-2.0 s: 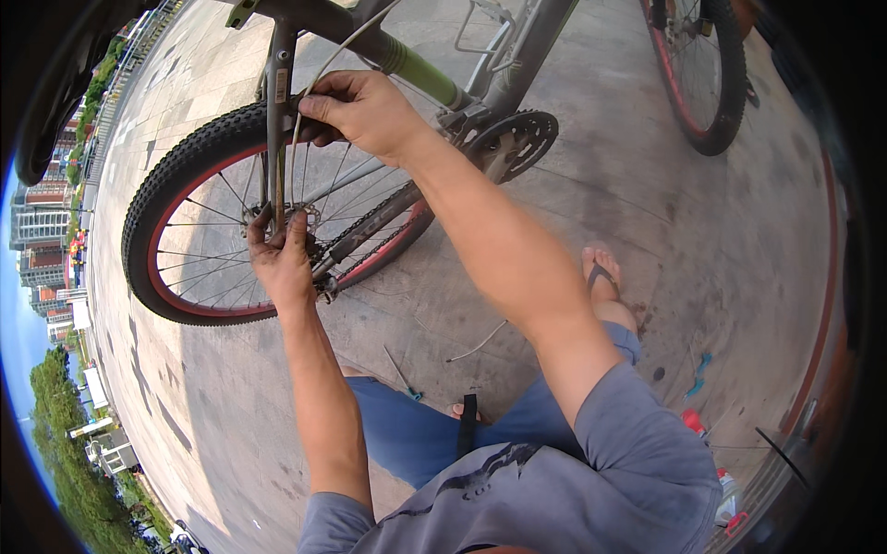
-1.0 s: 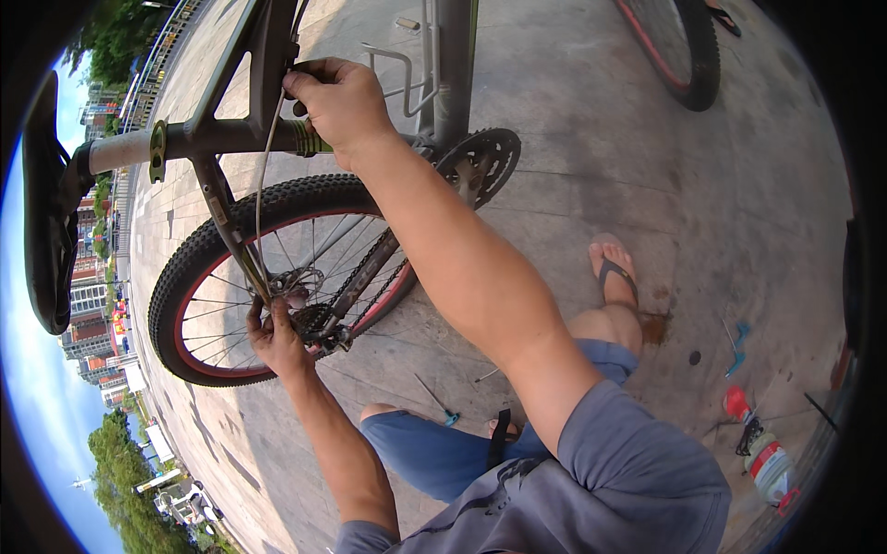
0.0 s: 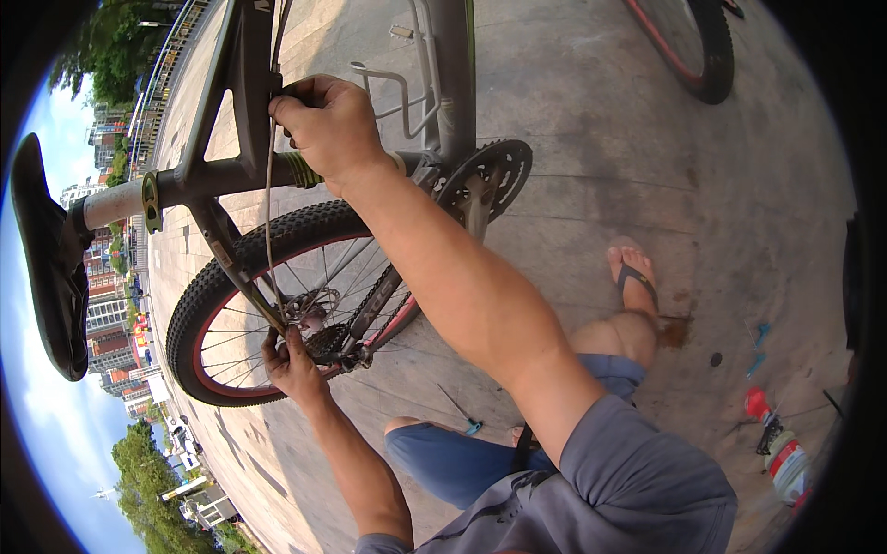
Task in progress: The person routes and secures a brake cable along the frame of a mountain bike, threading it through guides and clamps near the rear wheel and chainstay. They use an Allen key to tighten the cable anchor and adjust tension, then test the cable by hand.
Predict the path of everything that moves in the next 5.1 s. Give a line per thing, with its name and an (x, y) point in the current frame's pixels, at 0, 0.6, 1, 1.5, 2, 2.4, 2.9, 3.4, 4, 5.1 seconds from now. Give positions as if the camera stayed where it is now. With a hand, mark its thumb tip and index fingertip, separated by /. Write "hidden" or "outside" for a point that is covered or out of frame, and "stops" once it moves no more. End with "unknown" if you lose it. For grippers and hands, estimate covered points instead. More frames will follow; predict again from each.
long white sheathed brake cable: (269, 173) (255, 183) (255, 196) (255, 185) (259, 195) (269, 203) (268, 204) (281, 206) (278, 261) (361, 390)
thin steel inner wire: hidden hidden hidden hidden hidden hidden hidden hidden (313, 322) (383, 401)
left hand: (291, 329)/(279, 326) (287, 337)/(273, 336) (287, 338)/(274, 336) (287, 339)/(274, 338) (289, 336)/(276, 335) (293, 330)/(279, 330) (291, 331)/(278, 329) (302, 324)/(287, 321) (311, 334)/(287, 327) (428, 423)/(421, 418)
right hand: (271, 104)/(276, 105) (263, 120)/(276, 78) (263, 116)/(280, 73) (273, 99)/(278, 79) (286, 124)/(285, 133) (274, 118)/(281, 120) (276, 119)/(280, 126) (289, 98)/(292, 103) (297, 306)/(297, 301) (369, 401)/(373, 402)

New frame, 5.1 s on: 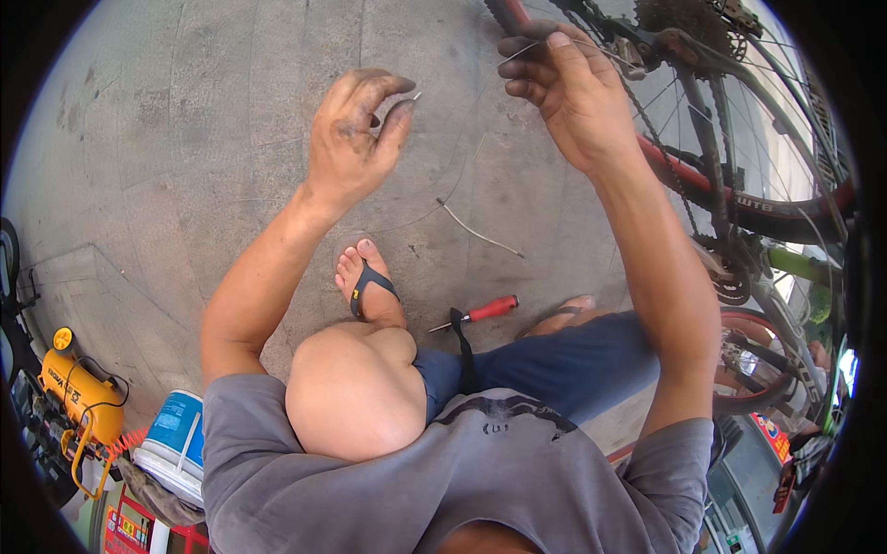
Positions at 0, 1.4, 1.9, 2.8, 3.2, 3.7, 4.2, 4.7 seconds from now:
short white cable housing with black ends: (477, 233) (260, 165) (262, 154) (255, 125) (261, 126) (261, 128) (260, 129) hidden
thin steel inner wire: (516, 54) hidden (385, 11) (415, 115) (410, 122) (405, 125) stops
left hand: (425, 131)/(425, 111) (261, 166)/(261, 155) (273, 141)/(278, 129) (217, 125)/(218, 118) (222, 124)/(224, 118) stops
right hand: (552, 40)/(521, 32) (363, 111)/(372, 105) (375, 19)/(389, 8) (419, 121)/(419, 117) (418, 130)/(414, 123) (413, 131)/(411, 126) stops

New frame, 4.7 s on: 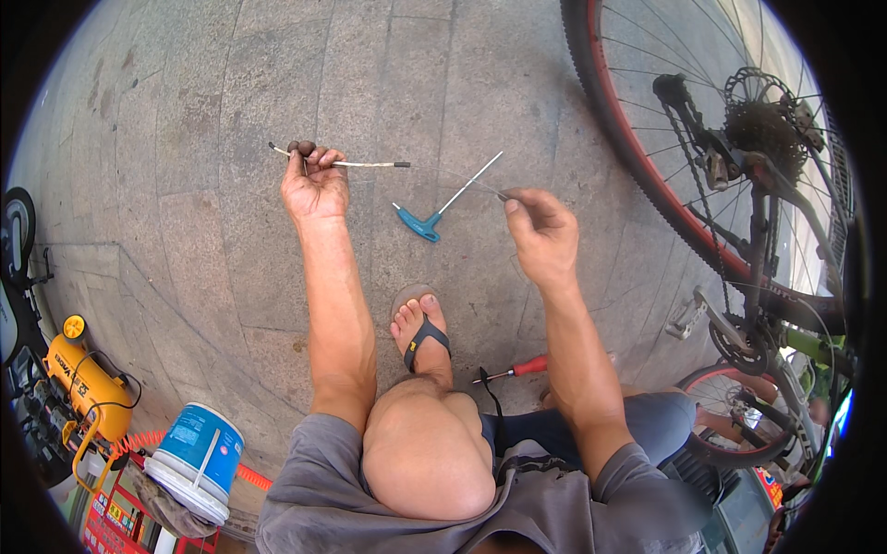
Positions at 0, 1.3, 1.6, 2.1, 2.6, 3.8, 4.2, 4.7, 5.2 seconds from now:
short white cable housing with black ends: hidden (339, 168) (340, 167) (344, 164) (335, 170) (346, 176) (343, 176) (346, 175) (355, 157)
thin steel inner wire: (502, 195) (472, 206) (472, 207) (466, 219) (450, 224) (457, 208) (446, 219) (457, 212) (439, 216)
right hand: (507, 204)/(507, 197) (482, 213)/(480, 203) (476, 217)/(476, 209) (469, 219)/(470, 221) (452, 231)/(453, 229) (461, 214)/(461, 210) (450, 227)/(452, 219) (458, 219)/(457, 214) (443, 222)/(446, 220)

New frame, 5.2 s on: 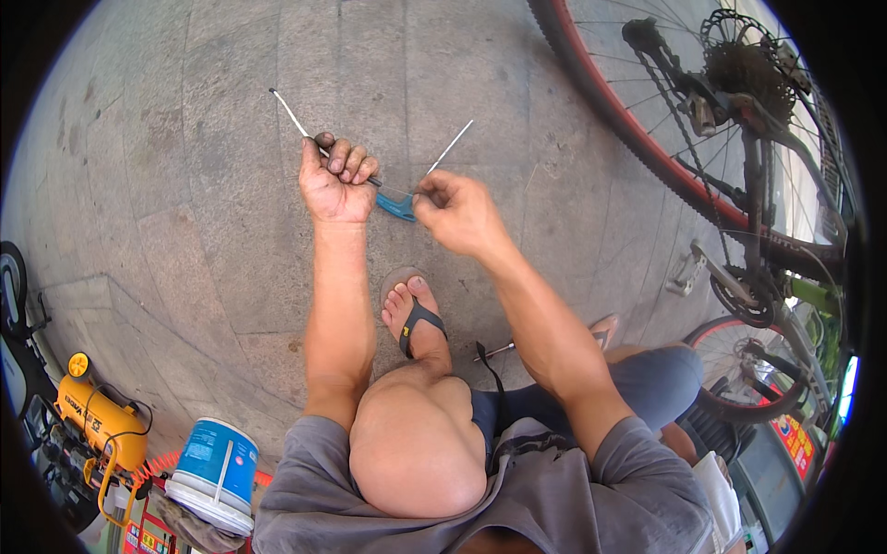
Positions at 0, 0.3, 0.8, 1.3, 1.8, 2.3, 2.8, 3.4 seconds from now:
short white cable housing with black ends: (319, 147) (323, 146) (330, 147) (345, 150) (340, 151) (348, 142) (352, 136) (330, 139)
thin steel inner wire: (413, 195) (411, 202) (407, 198) (408, 196) (429, 212) (425, 199) (444, 210) (434, 198)
left hand: (302, 137)/(325, 139) (309, 135)/(329, 140) (315, 137)/(337, 141) (330, 138)/(355, 144) (329, 142)/(351, 146) (338, 139)/(364, 147) (347, 143)/(377, 150) (325, 136)/(354, 141)
right hand: (419, 201)/(421, 199) (415, 205)/(413, 207) (406, 197)/(408, 199) (409, 197)/(412, 196) (433, 216)/(436, 214) (429, 200)/(432, 199) (444, 218)/(444, 217) (438, 202)/(441, 208)

